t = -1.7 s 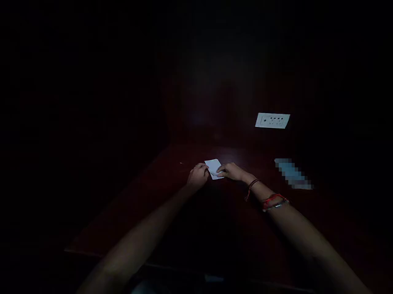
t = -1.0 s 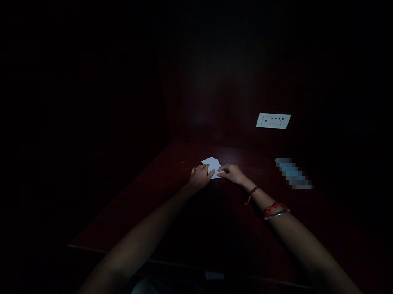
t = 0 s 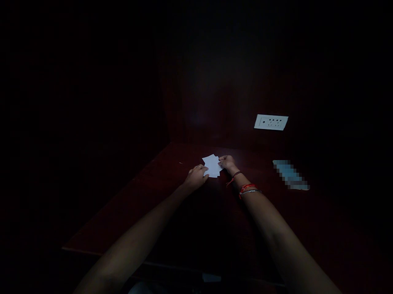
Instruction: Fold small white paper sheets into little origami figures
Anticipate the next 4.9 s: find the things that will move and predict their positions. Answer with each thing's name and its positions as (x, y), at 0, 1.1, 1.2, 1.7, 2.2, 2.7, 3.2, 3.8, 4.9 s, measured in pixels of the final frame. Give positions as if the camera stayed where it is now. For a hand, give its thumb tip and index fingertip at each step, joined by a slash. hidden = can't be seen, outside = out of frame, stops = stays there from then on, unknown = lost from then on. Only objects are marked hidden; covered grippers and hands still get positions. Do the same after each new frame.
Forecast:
small white paper sheet: hidden (245, 193) (247, 194) (246, 198) (246, 200) stops
left hand: (208, 173)/(207, 168) (231, 199)/(239, 194) (231, 199)/(239, 193) (231, 197)/(236, 191) (229, 196)/(235, 190) stops

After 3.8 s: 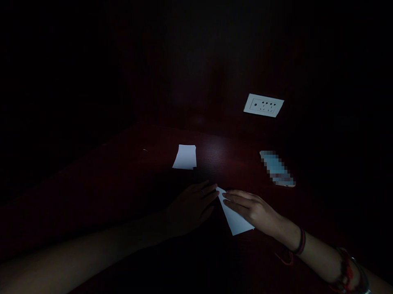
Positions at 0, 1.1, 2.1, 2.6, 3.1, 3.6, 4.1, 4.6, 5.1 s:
small white paper sheet: (234, 216) (234, 216) (235, 215) (235, 215) (235, 215) (235, 214) (236, 214) (236, 214) (248, 222)
left hand: (212, 207)/(220, 194) (212, 208)/(222, 194) (212, 208)/(222, 193) (212, 208)/(221, 193) (211, 208)/(222, 194) (212, 209)/(222, 194) (212, 208)/(223, 193) (212, 209)/(223, 194) (217, 211)/(229, 204)
right hand: (234, 209)/(224, 204) (234, 209)/(223, 203) (235, 209)/(223, 203) (234, 209)/(223, 204) (236, 208)/(223, 204) (238, 212)/(230, 207) (237, 214)/(227, 198) (248, 213)/(245, 212) (239, 206)/(234, 199)

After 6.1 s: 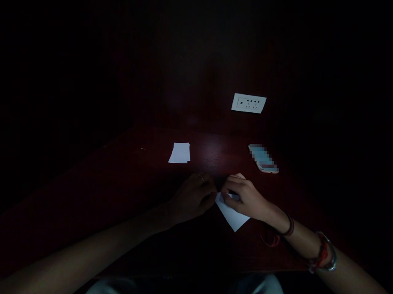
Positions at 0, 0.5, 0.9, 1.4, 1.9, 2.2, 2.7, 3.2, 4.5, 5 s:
small white paper sheet: (233, 213) (235, 213) (230, 205) (229, 200) (233, 207) (235, 203) (234, 201) (237, 214) (223, 187) (219, 194)
left hand: (215, 194)/(216, 196) (215, 195)/(216, 198) (210, 192)/(213, 193) (210, 190)/(212, 191) (211, 190)/(214, 192) (202, 185)/(204, 188) (212, 188)/(216, 189) (218, 193)/(222, 195) (211, 197)/(218, 185) (211, 198)/(218, 194)
right hand: (225, 195)/(224, 199) (222, 197)/(221, 200) (237, 191)/(241, 196) (229, 191)/(224, 186) (229, 190)/(225, 193) (234, 187)/(231, 190) (234, 188)/(230, 191) (230, 195)/(227, 198) (233, 186)/(229, 171) (230, 189)/(221, 187)

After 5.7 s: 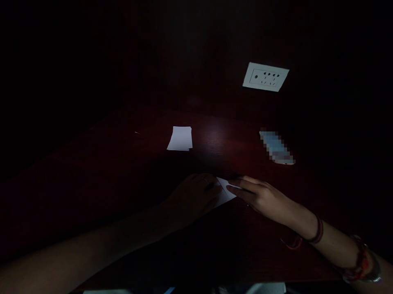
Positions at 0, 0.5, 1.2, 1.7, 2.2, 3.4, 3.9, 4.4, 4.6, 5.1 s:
small white paper sheet: (223, 191) (225, 189) (220, 190) (222, 183) (221, 185) (225, 182) stops
left hand: (215, 198)/(221, 191) (216, 191)/(221, 178) (206, 196)/(215, 189) (212, 204)/(217, 183) (213, 197)/(220, 185) (212, 194)/(217, 193) (213, 192)/(219, 193) unknown
right hand: (240, 196)/(227, 190) (240, 191)/(225, 183) (240, 195)/(227, 186) (242, 181)/(234, 171) (243, 198)/(229, 191) (242, 183)/(232, 173) (238, 198)/(231, 195) (238, 199)/(233, 197) (238, 195)/(233, 197) (237, 190)/(233, 191)

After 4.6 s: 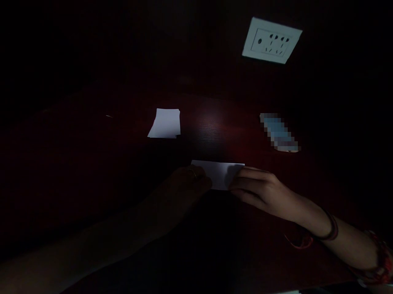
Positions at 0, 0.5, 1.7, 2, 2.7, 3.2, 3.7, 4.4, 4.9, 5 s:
small white paper sheet: (219, 175) (218, 175) (207, 179) (206, 178) (218, 179) (216, 189) (217, 187) (210, 192) (216, 187) (215, 183)
left hand: (203, 186)/(211, 189) (203, 180)/(210, 172) (191, 184)/(198, 163) (189, 185)/(196, 163) (196, 190)/(210, 191) (202, 199)/(212, 194) (203, 197)/(209, 197) (201, 198)/(221, 189) unknown
right hand: (236, 194)/(230, 195) (235, 186)/(229, 187) (223, 198)/(213, 197) (210, 209)/(201, 198) (262, 205)/(244, 197) (232, 206)/(219, 190) (231, 198)/(229, 162) (234, 198)/(217, 188) (235, 187)/(221, 179) (236, 182)/(225, 174)

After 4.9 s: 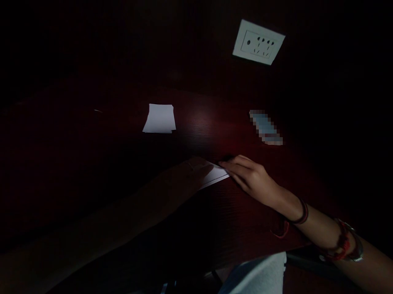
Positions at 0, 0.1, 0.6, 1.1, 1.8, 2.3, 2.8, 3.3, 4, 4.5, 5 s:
small white paper sheet: (213, 175) (213, 171) (209, 168) (206, 171) (212, 175) (213, 175) (212, 175) (214, 170) (217, 170) (212, 170) (204, 161)
right hand: (230, 173)/(218, 167) (231, 169)/(221, 163) (230, 166)/(223, 160) (225, 179)/(216, 177) (227, 184)/(214, 178) (229, 184)/(219, 176) (229, 184)/(218, 176) (232, 168)/(221, 156) (230, 182)/(222, 183) (222, 190)/(216, 182) (217, 165)/(212, 164)

